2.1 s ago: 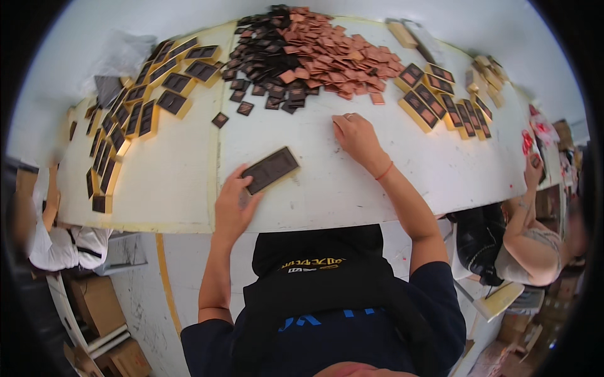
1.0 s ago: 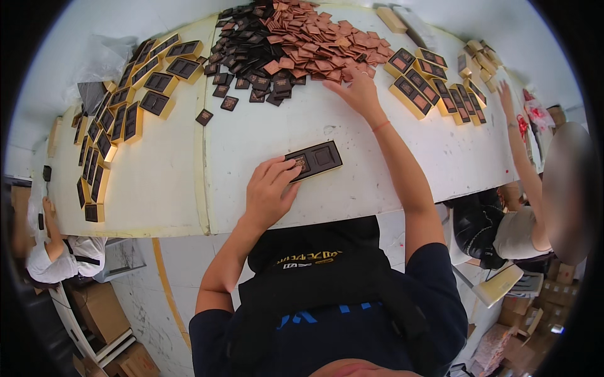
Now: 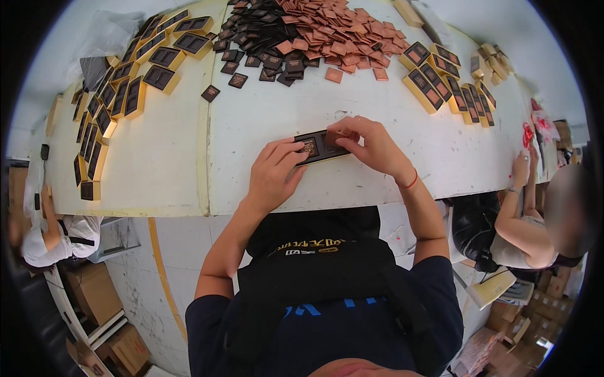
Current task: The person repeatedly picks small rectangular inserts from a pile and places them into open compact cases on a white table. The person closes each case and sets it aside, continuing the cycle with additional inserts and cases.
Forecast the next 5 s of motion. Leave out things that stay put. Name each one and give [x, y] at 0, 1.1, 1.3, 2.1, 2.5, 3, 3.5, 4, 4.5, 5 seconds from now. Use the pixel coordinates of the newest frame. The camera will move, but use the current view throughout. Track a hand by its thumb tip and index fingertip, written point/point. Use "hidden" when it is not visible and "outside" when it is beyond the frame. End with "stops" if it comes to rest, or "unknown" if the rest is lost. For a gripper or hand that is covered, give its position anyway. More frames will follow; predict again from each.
gold case with black tray: [321, 146] [420, 122] stops
gold case with black tray: [96, 160] [105, 162] [141, 143] [288, 140] [292, 139] [297, 138] [296, 139] [289, 139] stops
dark brown square insert: [308, 148] [420, 113] stops
copper square insert: [334, 139] [422, 129] stops
copper square insert: [333, 75] [333, 75] [335, 76] [305, 131] [313, 134] [312, 137] [317, 139] [318, 141] [317, 138] hidden
dark brown square insert: hidden hidden hidden hidden hidden hidden [301, 67] [300, 128] [287, 133] [282, 142]
left hand: [301, 168]/[303, 155] [116, 160]/[100, 158] [153, 151]/[133, 137] [286, 154]/[278, 124] unknown
right hand: [341, 140]/[332, 126] [375, 109]/[376, 92] [335, 89]/[335, 78] [314, 132]/[310, 118] [321, 141]/[313, 133] [322, 157]/[316, 140] [301, 66]/[304, 57] [309, 113]/[304, 108] [320, 149]/[313, 133] [297, 182]/[284, 147]

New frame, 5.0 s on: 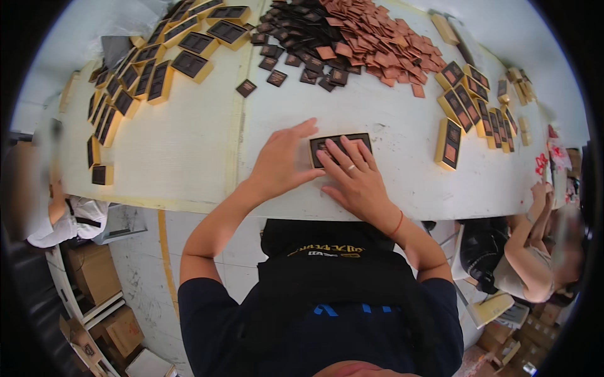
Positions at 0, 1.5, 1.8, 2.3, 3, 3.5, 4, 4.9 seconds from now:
gold case with black tray: [341, 151] [438, 143] stops
gold case with black tray: [102, 174] [337, 168] [333, 167] [337, 161] [337, 162] [333, 166] [372, 165] [414, 145]
gold case with black tray: [192, 66] [192, 66] [192, 66] [192, 66] [192, 66] [192, 66] [194, 63] [307, 158]
dark brown square insert: [325, 151] [434, 135] stops
dark brown square insert: hidden [326, 156] [315, 165] [315, 169] [314, 160] [316, 164] [360, 162] [410, 134]
copper square insert: hidden hidden hidden hidden [381, 81] [344, 163] [385, 168] [423, 155]
dark brown square insert: hidden hidden hidden [368, 114] [384, 103] [384, 103] [384, 103] [332, 136]
left hand: [313, 167]/[310, 122] [316, 185]/[315, 140] [316, 182]/[312, 140] [319, 183]/[321, 163] [314, 182]/[319, 164] [316, 181]/[313, 156] [208, 85]/[195, 67] [296, 176]/[288, 133]
right hand: [329, 190]/[322, 154] [339, 156]/[332, 144] [330, 161]/[324, 151] [371, 113]/[365, 107] [385, 87]/[378, 76] [355, 168]/[345, 153] [386, 182]/[383, 163] [329, 133]/[329, 126]

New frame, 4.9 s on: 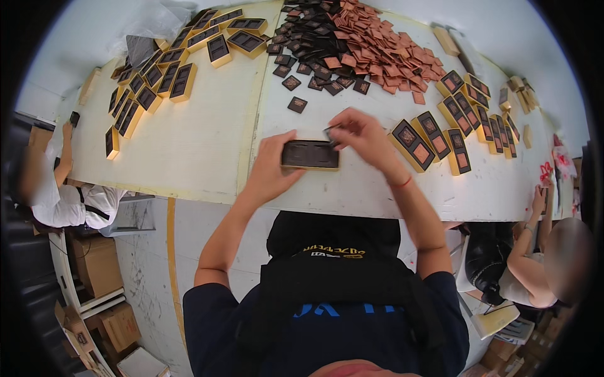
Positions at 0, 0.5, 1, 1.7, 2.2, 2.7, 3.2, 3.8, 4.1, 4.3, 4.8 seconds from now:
gold case with black tray: [311, 155] [319, 160] [328, 155] [325, 160] [331, 167] [383, 143] [419, 114] stops
gold case with black tray: [219, 50] [219, 50] [219, 50] [219, 50] [219, 50] [217, 59] [315, 161] [327, 167] [333, 167] stops
dark brown square insert: [333, 135] [313, 163] [316, 158] [315, 161] [320, 167] [376, 137] [414, 103] stops
copper square insert: hidden hidden hidden [338, 151] [343, 167] [396, 150] [426, 120] stops
dark brown square insert: [361, 86] [361, 86] [361, 86] [361, 86] [361, 86] [361, 86] [362, 82] [319, 165] stops
left hand: [301, 173]/[294, 133] [321, 179]/[308, 143] [319, 182]/[326, 163] [314, 178]/[320, 168] [309, 170]/[310, 157] [225, 70]/[213, 68] [301, 182]/[296, 153] [319, 185]/[307, 142] [321, 185]/[310, 143] [323, 190]/[328, 170] [323, 186]/[329, 172]
right hand: [331, 133]/[331, 126] [318, 165]/[316, 159] [344, 56]/[345, 49] [338, 147]/[336, 145] [351, 183]/[346, 167] [395, 162]/[400, 149] [361, 88]/[365, 80] [342, 170]/[324, 168] [354, 161]/[329, 151] [363, 122]/[349, 108] [362, 59]/[362, 50]

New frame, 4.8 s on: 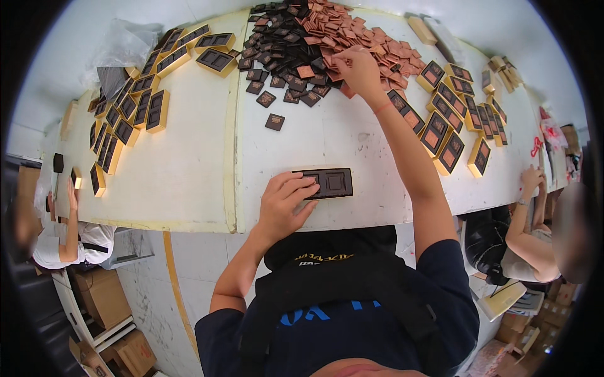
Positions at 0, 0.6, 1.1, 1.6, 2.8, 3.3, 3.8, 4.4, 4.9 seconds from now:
gold case with black tray: [322, 184] [321, 183] [321, 184] [331, 190] [401, 138] stops
gold case with black tray: [111, 155] [111, 155] [111, 155] [111, 155] [304, 180] [310, 175] [309, 176] [316, 182] [392, 160]
dark brown square insert: [309, 183] [308, 182] [309, 184] [319, 192] [395, 129] stops
copper square insert: [340, 62] [344, 71] [337, 178] [343, 190] [412, 145] stops
dark brown square insert: [275, 122] [275, 122] [275, 122] [275, 122] [298, 180] [298, 177] [299, 177] [306, 183] [386, 154]
copper square insert: hidden hidden [350, 95] [350, 95] [350, 95] [350, 95] [335, 128] [333, 179] [403, 169]
left hand: [313, 202]/[317, 189] [311, 201]/[315, 187] [310, 203]/[308, 193] [158, 152]/[140, 149] [314, 192]/[288, 148] [300, 198]/[295, 180] [305, 198]/[304, 181] [310, 208]/[310, 187] [170, 130]/[158, 126]
right hand: [338, 62]/[337, 53] [353, 71]/[346, 67] [348, 180]/[343, 167] [352, 203]/[346, 188] [306, 177]/[303, 170] [336, 126]/[329, 111] [337, 130]/[325, 123] [340, 201]/[328, 180] [395, 171]/[397, 150]

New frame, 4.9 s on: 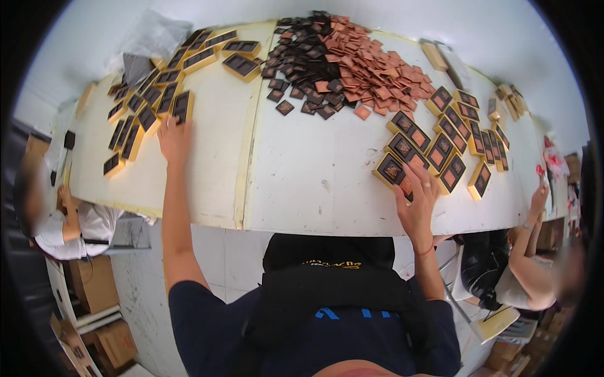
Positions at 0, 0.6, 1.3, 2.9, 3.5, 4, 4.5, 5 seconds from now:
gold case with black tray: [408, 153] [408, 153] [408, 153] [408, 153] [408, 153] [408, 153] [425, 147] [428, 152]
gold case with black tray: [396, 175] [404, 175] [404, 175] [404, 175] [404, 175] [404, 175] [404, 175] [426, 177]
gold case with black tray: [182, 108] [333, 181] [335, 176] [339, 171] [344, 177] [399, 192] [443, 182] [443, 182]
copper square insert: [418, 138] [418, 138] [418, 138] [418, 138] [418, 138] [418, 138] [427, 127] [430, 131]
copper square insert: [417, 161] [417, 161] [417, 161] [417, 161] [417, 161] [417, 161] [433, 148] [436, 154]
dark brown square insert: [392, 170] [395, 169] [395, 169] [395, 169] [395, 169] [395, 169] [395, 169] [415, 177]
copper square insert: [406, 186] [410, 182] [410, 182] [410, 182] [410, 182] [410, 182] [410, 182] [431, 178]
copper square insert: [361, 111] [371, 111] [326, 172] [328, 170] [334, 173] [392, 186] [439, 181] [439, 181]
dark brown square insert: hidden hidden hidden [350, 166] [356, 178] [412, 198] [453, 184] [453, 184]
left hand: [188, 125]/[176, 120] [310, 197]/[320, 174] [320, 191]/[327, 144] [320, 188]/[323, 184] [321, 191]/[324, 187] [372, 162]/[375, 125] [417, 140]/[415, 118] [432, 162]/[429, 128]
right hand: [398, 186]/[402, 166] [371, 112]/[367, 109] [330, 169]/[322, 156] [362, 176]/[353, 161] [354, 204]/[353, 185] [386, 213]/[397, 200] [431, 213]/[443, 196] [446, 193]/[479, 182]

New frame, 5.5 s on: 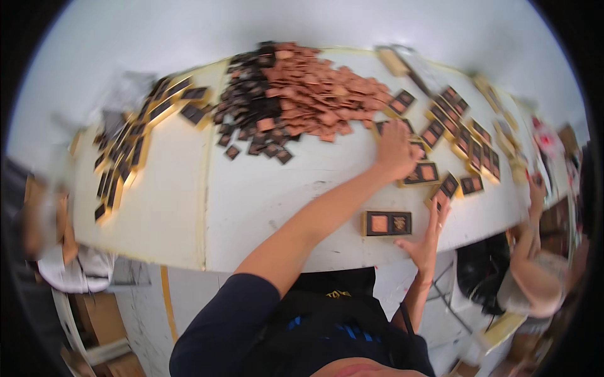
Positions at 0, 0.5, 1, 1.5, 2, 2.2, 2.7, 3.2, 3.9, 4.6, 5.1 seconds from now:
gold case with black tray: [195, 114] [182, 118] [247, 216] [282, 198] [288, 195] [290, 194] [283, 196] [285, 197] [301, 200] [365, 169] [365, 169]
gold case with black tray: hidden [116, 178] [116, 178] [116, 178] [116, 178] [116, 178] [116, 178] [116, 178] [131, 167] [247, 207] [233, 203]
copper square insert: [404, 160] [411, 147] stops
dark brown square insert: hidden [282, 156] [297, 149] [307, 190] [311, 190] [310, 191] [307, 193] [310, 195] [314, 199] [373, 173] [373, 173]
copper square insert: hidden hidden hidden hidden [320, 138] [327, 134] [285, 179] [275, 199] [292, 200] [356, 163] [356, 163]
left hand: [418, 149]/[403, 125] [214, 126]/[205, 110] [250, 229]/[240, 217] [292, 214]/[283, 174] [289, 213]/[300, 198] [290, 213]/[302, 200] [277, 216]/[275, 174] [270, 207]/[265, 164] [138, 172]/[128, 171] [266, 222]/[273, 186] [271, 228]/[274, 180]
right hand: [393, 239]/[438, 198] [410, 203]/[438, 188] [287, 157]/[292, 148] [303, 188]/[298, 178] [315, 181]/[308, 163] [329, 120]/[328, 107] [295, 176]/[289, 169] [285, 211]/[274, 201] [305, 228]/[289, 209] [302, 133]/[305, 129] [302, 129]/[302, 121]

